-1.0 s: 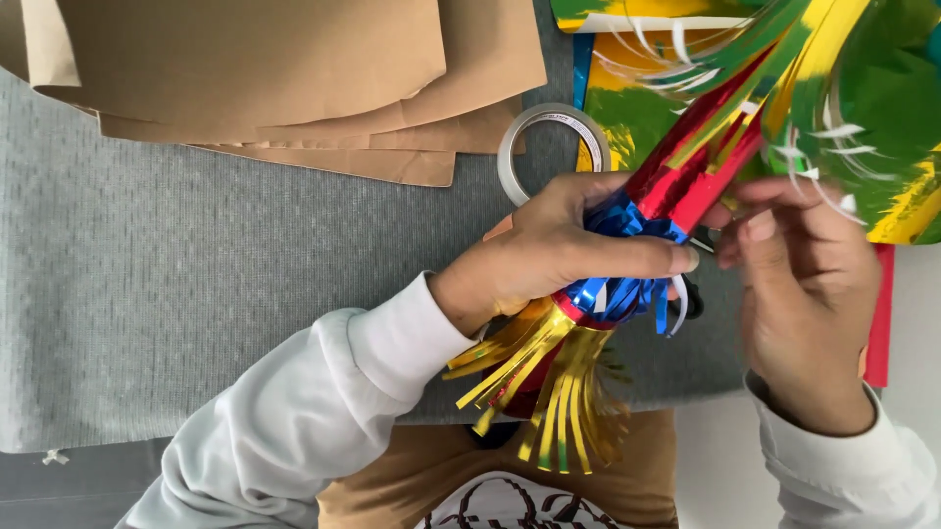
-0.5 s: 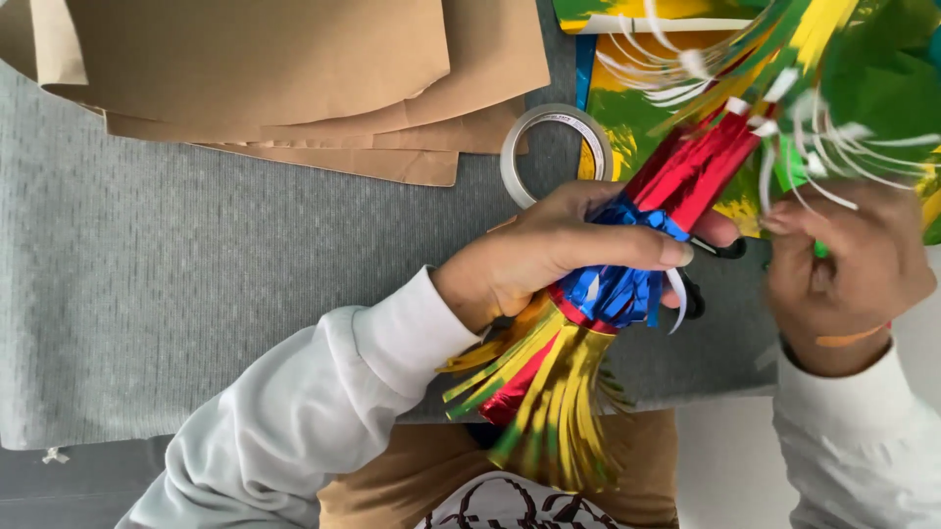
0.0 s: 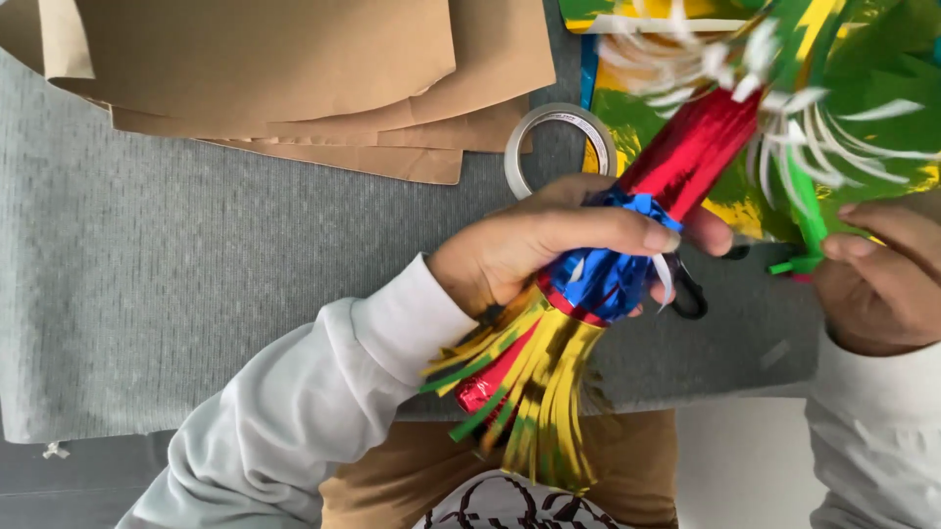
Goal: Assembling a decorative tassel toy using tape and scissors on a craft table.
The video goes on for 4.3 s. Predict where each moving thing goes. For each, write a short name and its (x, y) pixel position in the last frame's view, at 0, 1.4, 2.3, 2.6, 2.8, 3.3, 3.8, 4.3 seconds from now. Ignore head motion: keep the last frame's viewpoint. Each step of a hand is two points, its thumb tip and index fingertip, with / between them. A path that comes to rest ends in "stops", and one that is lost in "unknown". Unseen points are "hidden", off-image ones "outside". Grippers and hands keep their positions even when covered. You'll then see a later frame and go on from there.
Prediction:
red foil toy horn with blue and gold tassels: (676, 168) (673, 182) (659, 185) (657, 186) (654, 186) (656, 185) (652, 186) (647, 152)
left hand: (668, 248)/(720, 231) (658, 279)/(689, 237) (657, 286)/(655, 256) (655, 285)/(651, 258) (651, 286)/(648, 255) (656, 284)/(650, 250) (657, 283)/(646, 246) (654, 247)/(696, 198)
right hand: (831, 244)/(846, 251) (874, 353)/(841, 336) (701, 243)/(659, 246) (717, 242)/(653, 240) (716, 238)/(644, 232) (683, 268)/(645, 223) (638, 230)/(653, 169) (683, 207)/(802, 164)

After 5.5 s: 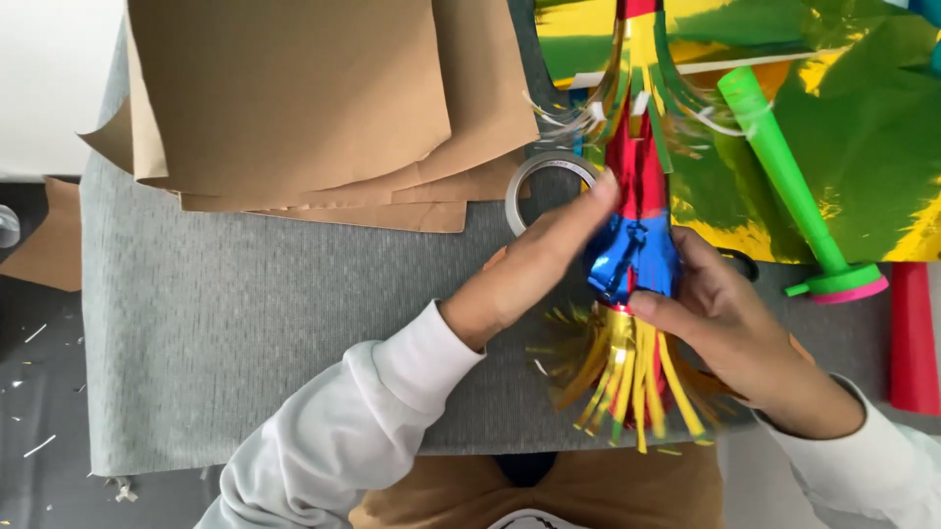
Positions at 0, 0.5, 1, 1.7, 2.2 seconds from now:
red foil toy horn with blue and gold tassels: (637, 184) outside outside outside hidden
left hand: (631, 198)/(652, 182) (623, 233)/(614, 230) (631, 241)/(611, 242) (625, 231)/(612, 231) (625, 228)/(612, 223)
right hand: (633, 299)/(630, 232) (733, 27)/outside outside (593, 49)/outside unknown

